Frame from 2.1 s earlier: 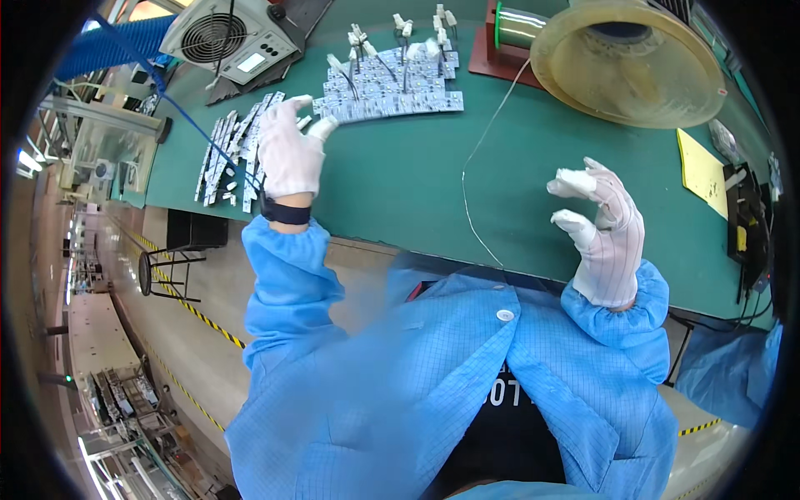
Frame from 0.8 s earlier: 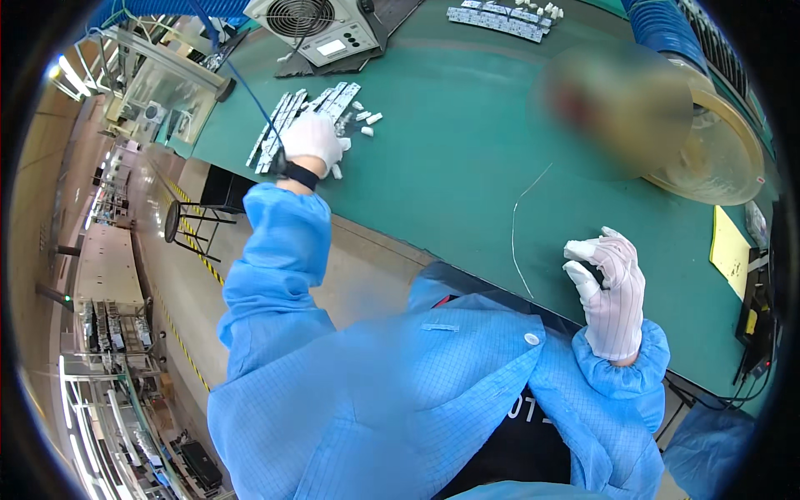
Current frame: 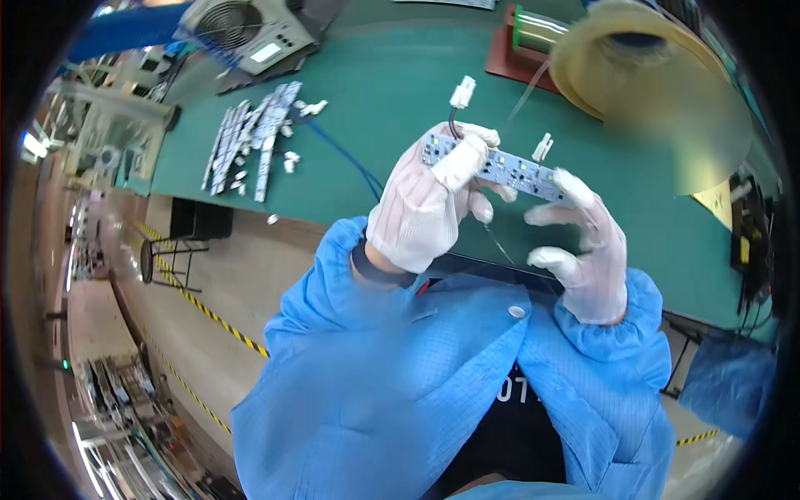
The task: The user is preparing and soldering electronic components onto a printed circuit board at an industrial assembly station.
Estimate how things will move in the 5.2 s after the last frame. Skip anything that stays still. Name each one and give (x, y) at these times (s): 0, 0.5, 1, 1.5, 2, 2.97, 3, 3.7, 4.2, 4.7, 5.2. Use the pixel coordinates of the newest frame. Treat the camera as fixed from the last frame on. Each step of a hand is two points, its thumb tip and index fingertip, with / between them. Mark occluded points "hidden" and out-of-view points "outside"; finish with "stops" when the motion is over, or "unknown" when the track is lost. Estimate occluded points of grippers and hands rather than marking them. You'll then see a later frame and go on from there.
LED circuit board with two connectors: (495, 167) (502, 175) (499, 187) (502, 204) (503, 180) (531, 216) (530, 218) (515, 189) (501, 169) (508, 180) (509, 182)
left hand: (463, 129)/(488, 137) (464, 137)/(493, 128) (482, 159)/(497, 133) (505, 186)/(515, 164) (465, 148)/(477, 138) (493, 242)/(489, 174) (492, 239)/(486, 172) (464, 209)/(455, 150) (436, 183)/(433, 131) (446, 200)/(437, 140) (449, 203)/(441, 141)
right hand: (531, 257)/(556, 175) (623, 230)/(562, 158) (655, 200)/(623, 147) (638, 179)/(627, 170) (532, 250)/(561, 178) (595, 218)/(604, 194) (589, 235)/(599, 188) (557, 230)/(578, 177) (568, 224)/(591, 161) (569, 225)/(590, 172) (569, 225)/(590, 174)

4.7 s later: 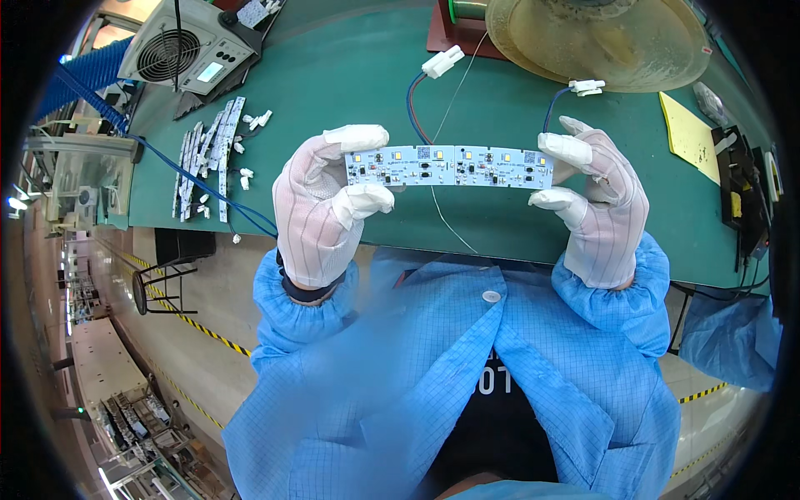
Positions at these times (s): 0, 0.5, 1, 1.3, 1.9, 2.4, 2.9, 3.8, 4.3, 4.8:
LED circuit board with two connectors: (450, 165) (451, 167) (452, 165) (377, 102) (339, 53) stops
LED circuit board with two connectors: (222, 184) (222, 184) (222, 184) (222, 184) (222, 184) (168, 174) (411, 132) (461, 165) (454, 206) (448, 214)
left hand: (385, 198)/(368, 136) (387, 202)/(371, 136) (386, 195)/(373, 136) (322, 113)/(317, 88) (229, 176)/(210, 175) (213, 173)/(208, 161) (442, 130)/(474, 128) (354, 191)/(451, 136) (401, 116)/(460, 144) (431, 110)/(465, 117)
right hand: (527, 203)/(542, 141) (526, 204)/(542, 144) (525, 206)/(548, 151) (526, 203)/(536, 153) (530, 187)/(534, 161) (520, 188)/(523, 164) (507, 232)/(540, 146) (521, 205)/(542, 146) (515, 223)/(532, 162) (509, 228)/(519, 170)

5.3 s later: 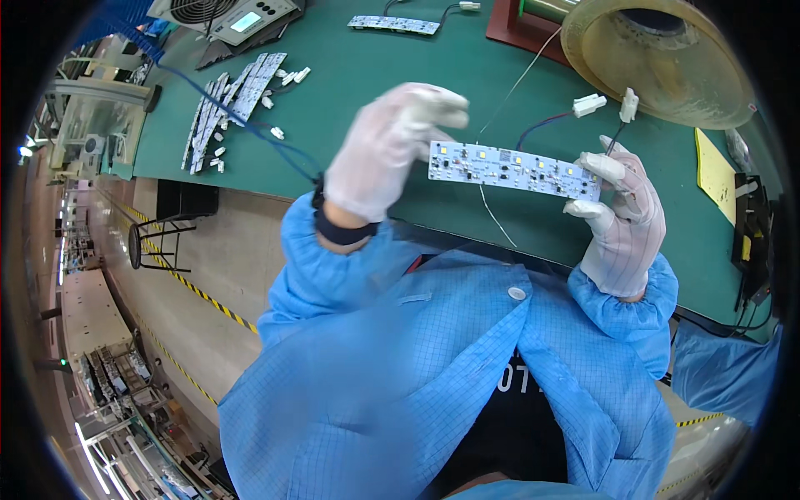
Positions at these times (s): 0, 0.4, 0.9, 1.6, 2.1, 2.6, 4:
LED circuit board with two connectors: (516, 169) (476, 117) (378, 32) stops
LED circuit board with two connectors: hidden hidden hidden (262, 76) (306, 37) (548, 140) (536, 160)
left hand: (446, 115)/(463, 114) (405, 96)/(413, 84) (339, 41)/(325, 30) (269, 78)/(257, 70) (265, 57)/(263, 31) (523, 150)/(514, 108) (479, 171)/(456, 103)
right hand: (561, 210)/(583, 158) (565, 197)/(580, 152) (567, 189)/(581, 164) (568, 184)/(576, 168) (570, 192)/(580, 167) (566, 198)/(594, 149) (564, 209)/(586, 155)

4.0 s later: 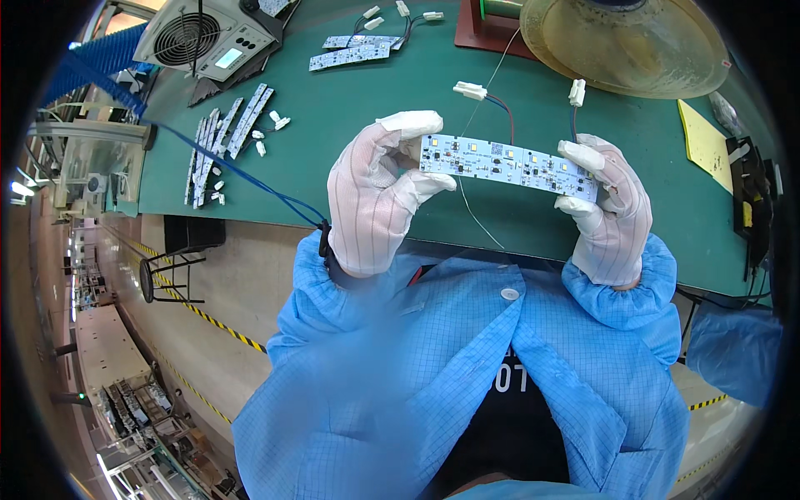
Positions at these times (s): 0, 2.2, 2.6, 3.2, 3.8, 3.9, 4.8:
LED circuit board with two connectors: (510, 164) (594, 179) stops
black soldering iron: hidden (745, 165) (668, 212) (644, 203) (645, 158) (642, 156) (635, 138)
thin solder wire: (464, 131) (486, 115) (498, 117) (493, 121) (492, 127) stops
left hand: (456, 183)/(425, 119) (542, 165)/(533, 141) (534, 183)/(530, 168) (534, 177)/(531, 166) (537, 181)/(539, 161) (537, 179)/(536, 165) (531, 175)/(529, 168)
right hand: (548, 207)/(565, 150) (738, 138)/(732, 129) (713, 216)/(683, 208) (681, 197)/(658, 196) (685, 126)/(658, 132) (682, 126)/(654, 129) (656, 96)/(638, 118)

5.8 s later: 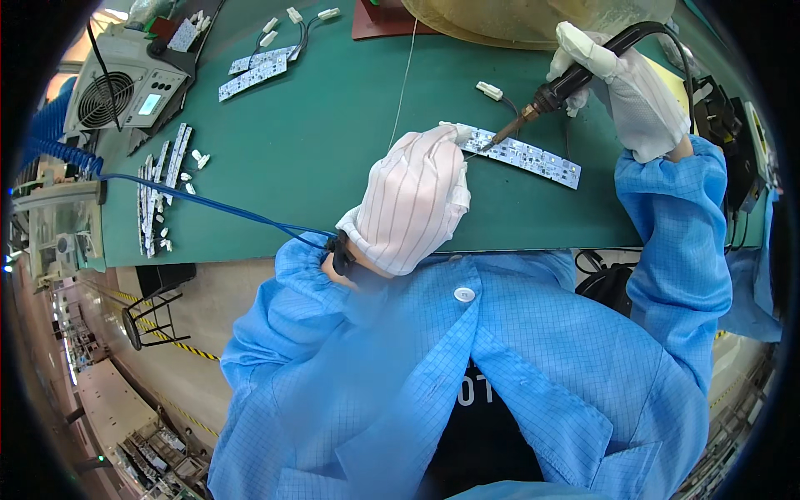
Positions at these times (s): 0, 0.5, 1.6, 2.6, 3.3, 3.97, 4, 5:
black soldering iron: (560, 87) (560, 88) (560, 92) (585, 76) (567, 95) (586, 74) (605, 74) (677, 77)
thin solder wire: (396, 119) (401, 115) (395, 124) (399, 122) (401, 122) (400, 118) (406, 115) (426, 49)
left hand: (454, 172)/(453, 143) (456, 171)/(455, 144) (456, 169)/(454, 154) (457, 167)/(454, 156) (464, 165)/(462, 149) (456, 161)/(455, 155) (455, 161)/(454, 155) (446, 153)/(449, 82)
right hand: (565, 32)/(561, 70) (570, 34)/(562, 69) (582, 49)/(563, 48) (603, 20)/(581, 55) (568, 41)/(568, 72) (580, 34)/(575, 69) (604, 31)/(595, 67) (660, 78)/(658, 63)

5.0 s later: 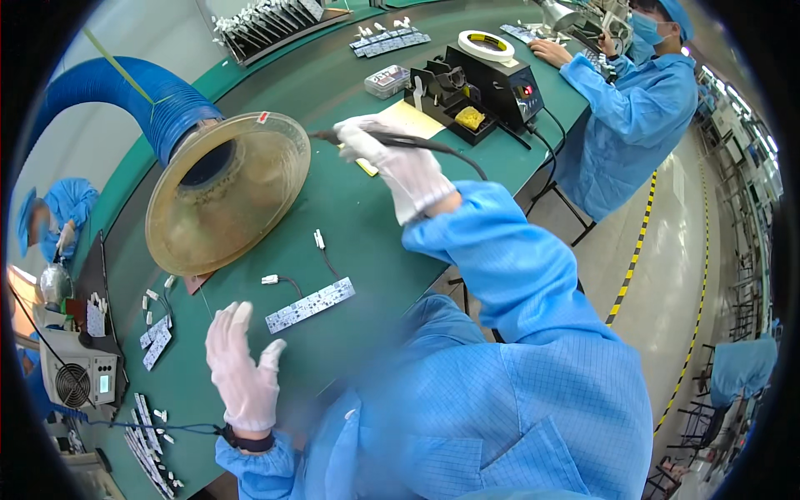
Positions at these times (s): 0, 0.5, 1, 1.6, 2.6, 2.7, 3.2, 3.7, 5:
LED circuit board with two connectors: (310, 305) (291, 309) (206, 383) (269, 368) (225, 413) (226, 413) (190, 420) (232, 394) (235, 392)
black soldering iron: (360, 136) (418, 211) (363, 239) (284, 327) (208, 385) (210, 383) (240, 344) (231, 328) (237, 325)
left hand: (274, 345)/(240, 308) (271, 347)/(249, 328) (216, 412)/(191, 401) (262, 408)/(237, 389) (236, 436)/(208, 422) (237, 435)/(209, 422) (206, 451)/(185, 441) (238, 425)/(203, 409) (237, 430)/(205, 411)
right hand: (347, 158)/(342, 144) (426, 233)/(404, 222) (382, 267)/(368, 246) (311, 364)/(292, 345) (241, 410)/(213, 399) (243, 409)/(213, 397) (270, 381)/(245, 358) (271, 369)/(240, 353) (270, 367)/(242, 332)

